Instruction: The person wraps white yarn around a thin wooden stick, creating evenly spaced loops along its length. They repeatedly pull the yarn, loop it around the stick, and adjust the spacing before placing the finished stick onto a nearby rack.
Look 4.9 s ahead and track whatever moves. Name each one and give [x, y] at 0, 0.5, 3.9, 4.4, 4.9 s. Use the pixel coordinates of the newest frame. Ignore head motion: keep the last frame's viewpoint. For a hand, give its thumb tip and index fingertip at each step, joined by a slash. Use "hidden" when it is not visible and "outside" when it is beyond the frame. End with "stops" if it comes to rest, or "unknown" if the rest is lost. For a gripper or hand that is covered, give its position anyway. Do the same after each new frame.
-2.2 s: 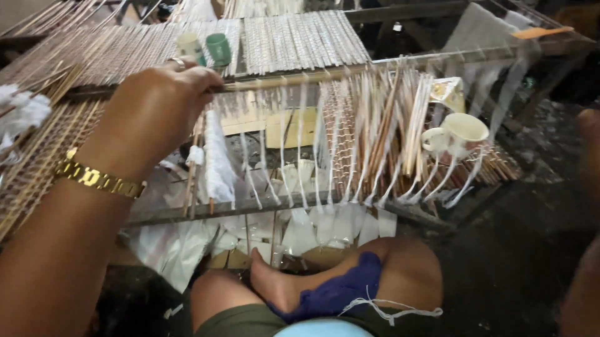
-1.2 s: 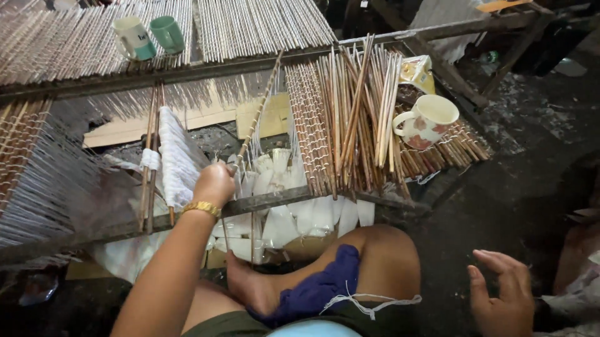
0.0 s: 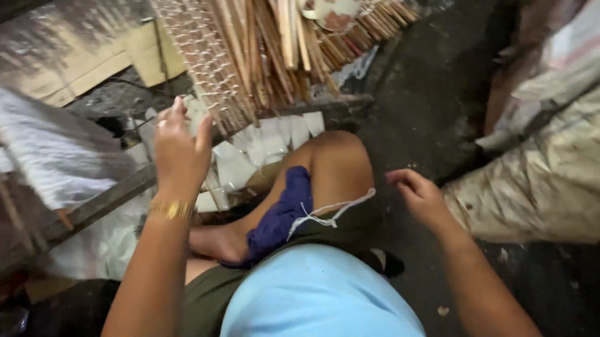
wooden stick with white yarn loops: hidden hidden [182, 227] [191, 178] [135, 215]
bundle of white yarn: hidden hidden [207, 256] [273, 195] [212, 232]
left hand: [210, 119]/[183, 103] [266, 228]/[268, 212] [99, 301]/[128, 259] [72, 297]/[131, 218] [162, 233]/[183, 215]
right hand: [399, 185]/[389, 177] [367, 183]/[362, 179] [290, 205]/[252, 170] [273, 159]/[258, 154] [219, 215]/[210, 203]

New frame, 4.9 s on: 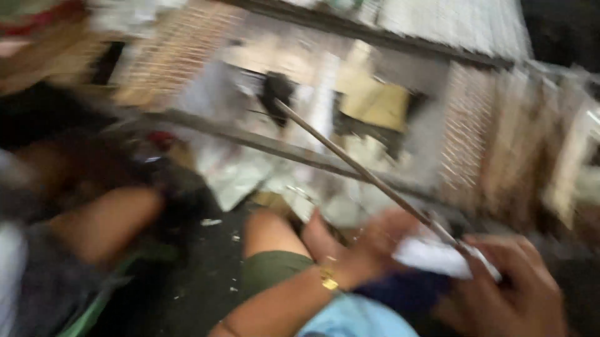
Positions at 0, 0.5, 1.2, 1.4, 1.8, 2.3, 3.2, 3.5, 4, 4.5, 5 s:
wooden stick with white yarn loops: [403, 203] [392, 200] [394, 199] [398, 200] [399, 200] [393, 183] [393, 176] [397, 181] [406, 188] [415, 186] [432, 204]
bundle of white yarn: [441, 257] [446, 258] [452, 264] [441, 262] [451, 265] [451, 264] [464, 252] [457, 259] [458, 257] [487, 254] [469, 264]
left hand: [408, 226]/[415, 228] [424, 244]/[419, 241] [427, 256]/[416, 251] [407, 226]/[413, 231] [423, 251]/[422, 251] [433, 235]/[437, 227] [453, 256]/[455, 248] [439, 244]/[442, 239] [432, 227]/[440, 227] [469, 255]/[478, 251] [413, 208]/[418, 213]
right hand: [469, 256]/[465, 243] [456, 252]/[458, 245] [465, 255]/[468, 247] [465, 253]/[469, 245] [474, 255]/[475, 245] [489, 247]/[478, 243] [473, 251]/[476, 242] [485, 252]/[483, 244] [486, 253]/[490, 247] [484, 251]/[493, 243] [502, 256]/[496, 242]

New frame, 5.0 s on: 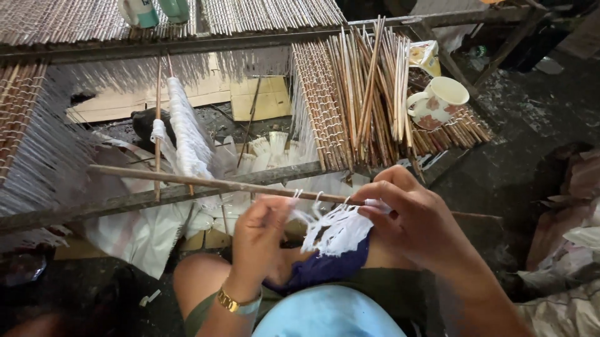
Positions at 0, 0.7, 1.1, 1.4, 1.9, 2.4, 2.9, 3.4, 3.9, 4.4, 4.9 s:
wooden stick with white yarn loops: [293, 194] [286, 192] [259, 172] [291, 180] [333, 169] [336, 127] [325, 181] [333, 180] [298, 186] [215, 180] [216, 183]
bundle of white yarn: [345, 230] [344, 229] [331, 227] [326, 213] [380, 205] [412, 195] [357, 227] [375, 220] [355, 223] [343, 218] [336, 227]
left hand: [283, 205]/[292, 205] [267, 197]/[287, 195] [274, 186]/[291, 206] [202, 182]/[217, 181] [201, 178]/[206, 174] [287, 209]/[294, 206] [293, 224]/[298, 204] [227, 191]/[221, 161] [315, 214]/[330, 213] [338, 219]/[333, 212] [317, 207]/[327, 196]
right hand: [363, 210]/[356, 200] [365, 209]/[347, 193] [346, 198]/[329, 184] [352, 195]/[350, 188] [393, 182]/[391, 172] [437, 151]/[438, 143] [392, 201]/[384, 185] [401, 200]/[392, 184] [368, 216]/[360, 195] [364, 197]/[348, 193] [357, 200]/[351, 197]

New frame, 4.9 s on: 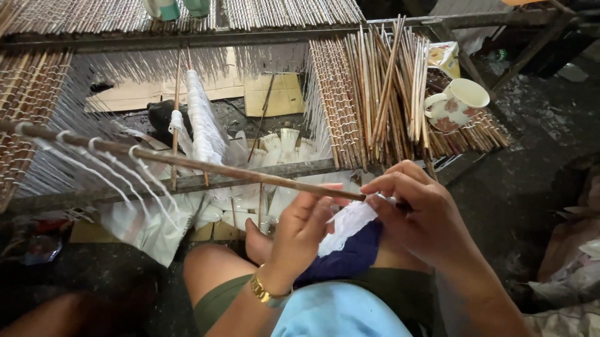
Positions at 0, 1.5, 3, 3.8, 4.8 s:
wooden stick with white yarn loops: [234, 173] [238, 168] [216, 164] [310, 148] [334, 142]
bundle of white yarn: [350, 222] [343, 218] [345, 218] [398, 203] hidden
left hand: [331, 202]/[342, 191] [316, 200]/[331, 198] [286, 190]/[291, 211] [220, 186]/[238, 205] [199, 140]/[199, 107]
right hand: [373, 196]/[367, 192] [360, 195]/[357, 190] [358, 194]/[342, 180] [427, 169]/[419, 155] unknown

